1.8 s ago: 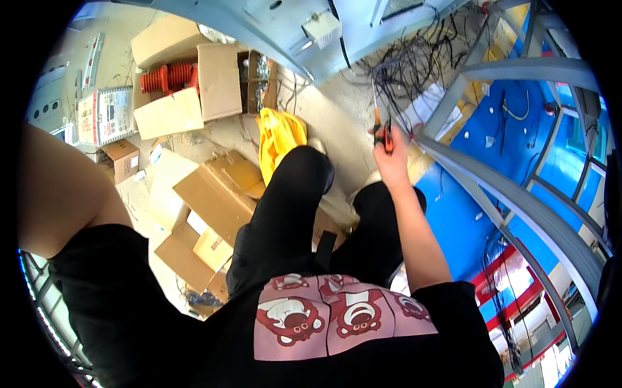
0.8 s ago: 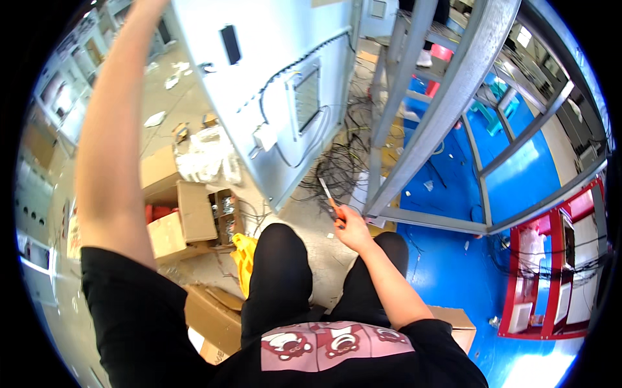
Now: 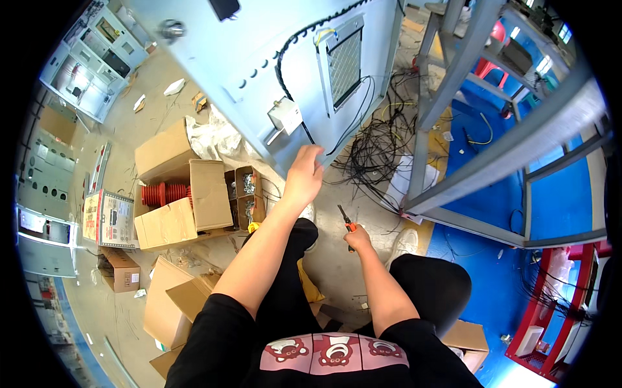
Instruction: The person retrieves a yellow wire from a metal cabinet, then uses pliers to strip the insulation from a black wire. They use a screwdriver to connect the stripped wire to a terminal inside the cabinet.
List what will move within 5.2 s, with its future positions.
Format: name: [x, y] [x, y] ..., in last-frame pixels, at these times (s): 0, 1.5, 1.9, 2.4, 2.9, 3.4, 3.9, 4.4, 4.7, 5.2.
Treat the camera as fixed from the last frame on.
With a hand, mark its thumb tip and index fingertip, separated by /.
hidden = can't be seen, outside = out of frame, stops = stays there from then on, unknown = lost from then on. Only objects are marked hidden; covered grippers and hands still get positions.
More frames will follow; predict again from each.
orange-handled wire stripper pliers: [348, 223] [360, 111] [358, 148] [355, 147] [353, 144] [357, 146] [361, 136] [361, 118] [357, 121] [346, 143]
left hand: [323, 167]/[324, 154] [328, 130]/[331, 130] [329, 130]/[333, 131] [337, 134]/[339, 137] [340, 136]/[341, 138] [341, 138]/[342, 140] [340, 134]/[343, 137] [335, 135]/[337, 138] [331, 134]/[334, 136] [318, 135]/[321, 137]
right hand: [346, 237]/[354, 223] [346, 130]/[354, 127] [353, 165]/[360, 157] [353, 161]/[358, 154] [349, 161]/[356, 146] [354, 163]/[356, 145] [359, 151]/[363, 149] [342, 132]/[350, 129] [339, 137]/[346, 133] [354, 160]/[356, 143]

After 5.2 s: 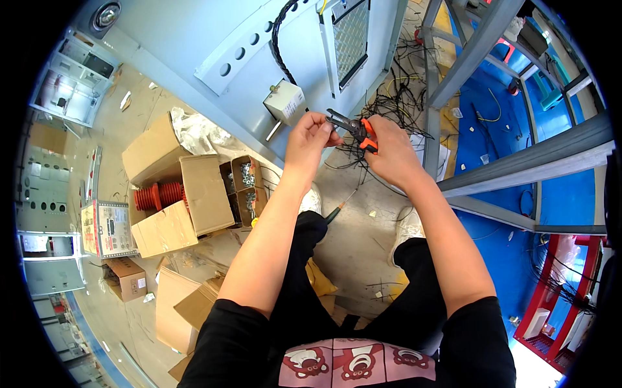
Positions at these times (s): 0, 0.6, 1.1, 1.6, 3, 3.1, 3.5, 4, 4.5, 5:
orange-handled wire stripper pliers: [362, 132] [353, 137] [353, 135] [354, 136] [354, 136] [353, 137] [352, 134] [362, 137] [375, 98] [344, 111]
left hand: [329, 124]/[332, 127] [328, 131]/[333, 130] [328, 129]/[332, 126] [330, 128]/[332, 128] [330, 127]/[334, 128] [330, 127]/[334, 127] [328, 125]/[332, 127] [338, 122]/[340, 125] [343, 127]/[346, 131] [342, 134]/[344, 136]
right hand: [371, 152]/[372, 131] [368, 155]/[369, 133] [370, 153]/[371, 132] [371, 154]/[373, 135] [371, 154]/[373, 137] [371, 155]/[373, 139] [369, 153]/[371, 141] [360, 160]/[359, 151] [359, 116]/[362, 110] [350, 138]/[355, 120]

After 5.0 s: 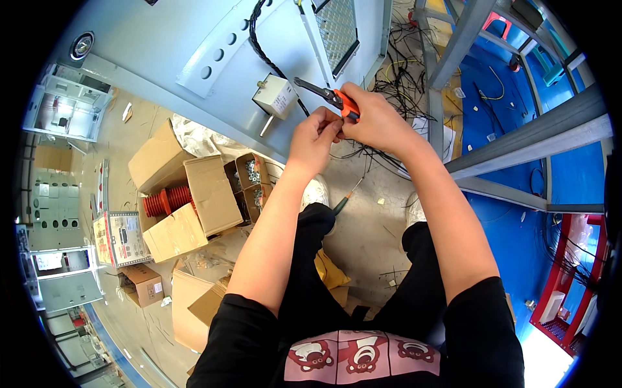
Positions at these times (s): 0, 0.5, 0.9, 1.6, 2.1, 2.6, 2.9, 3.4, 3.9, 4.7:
orange-handled wire stripper pliers: [337, 99] [424, 74] [370, 92] [352, 88] [359, 118] [354, 116] [351, 116] stops
black wrapped wire bundle: [303, 108] [303, 107] [303, 103] [302, 107] [289, 88] [296, 92] stops
left hand: [339, 123]/[340, 124] [327, 120]/[329, 120] [336, 113]/[340, 110] [342, 119]/[341, 120] [324, 106]/[328, 105] [328, 109]/[330, 111] stops
right hand: [345, 126]/[349, 107] [413, 87]/[418, 72] [352, 115]/[361, 109] [351, 108]/[357, 97] [376, 140]/[375, 119] [373, 136]/[375, 115] [370, 138]/[371, 115] [370, 137]/[370, 114] [369, 139]/[369, 115] [365, 140]/[370, 124]

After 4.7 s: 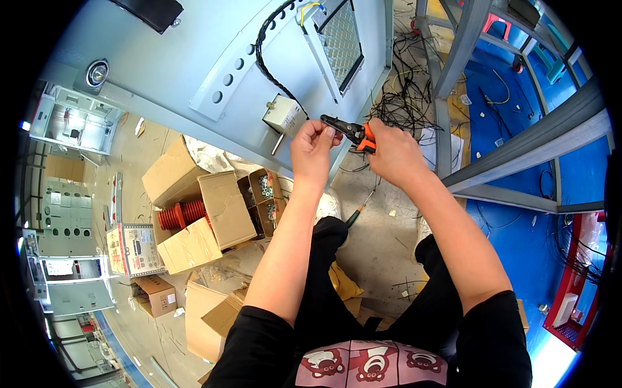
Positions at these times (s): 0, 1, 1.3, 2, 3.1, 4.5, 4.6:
orange-handled wire stripper pliers: [358, 134] [356, 112] [352, 118] [426, 143] [506, 281] hidden hidden
black wrapped wire bundle: [302, 111] [310, 123] [312, 126] [311, 117] [298, 119] stops
left hand: [331, 127]/[333, 128] [346, 137]/[345, 136] [349, 139]/[348, 138] [347, 135]/[347, 132] [291, 211]/[295, 200] unknown
right hand: [373, 154]/[377, 138] [355, 131]/[357, 117] [357, 139]/[364, 121] [421, 163]/[423, 138] [496, 285]/[502, 278] [445, 240]/[452, 222] [413, 232]/[417, 214]

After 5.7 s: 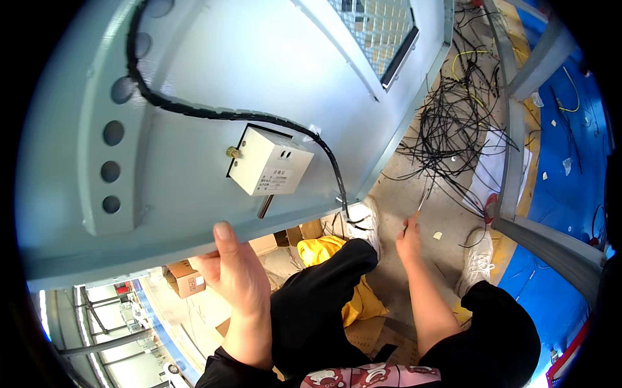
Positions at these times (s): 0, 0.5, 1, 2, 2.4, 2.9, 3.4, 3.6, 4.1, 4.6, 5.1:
green and orange screwdriver: [415, 216] [474, 76] [390, 36] [318, 59] [315, 58] [320, 53] [317, 58] [314, 53] [307, 59] [305, 56] [321, 55]
left hand: [214, 235]/[201, 208] [224, 185]/[191, 164] [206, 195]/[203, 189] [185, 214]/[176, 206] [195, 204]/[173, 211] [231, 174]/[176, 201] [242, 164]/[176, 200] [234, 169]/[159, 219] [264, 143]/[237, 140] [256, 147]/[228, 145] [273, 145]/[248, 143]
right hand: [400, 232]/[407, 218] [496, 107]/[504, 82] outside [348, 2]/[344, 15] outside/[337, 20] [332, 9]/[331, 15] [340, 28]/[326, 19] outside outside/[329, 6] [333, 11]/[318, 6] [353, 30]/[334, 18]

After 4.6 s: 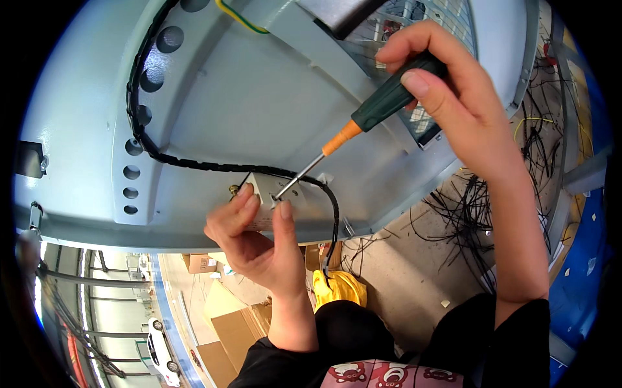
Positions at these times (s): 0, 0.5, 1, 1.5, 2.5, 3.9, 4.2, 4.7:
green and orange screwdriver: [355, 126] [369, 123] [353, 125] [355, 112] [342, 121] [368, 140] [365, 150] [363, 144]
left hand: [283, 204]/[253, 199] [301, 205]/[273, 204] [294, 201]/[263, 200] [290, 191]/[262, 187] [290, 197]/[262, 193] [294, 224]/[252, 224] stops
right hand: [400, 79]/[384, 63] [419, 110]/[400, 83] [405, 36]/[386, 34] [384, 37]/[400, 45] [394, 34]/[391, 45] [420, 90]/[417, 81] [412, 76]/[420, 84] [426, 120]/[401, 87]

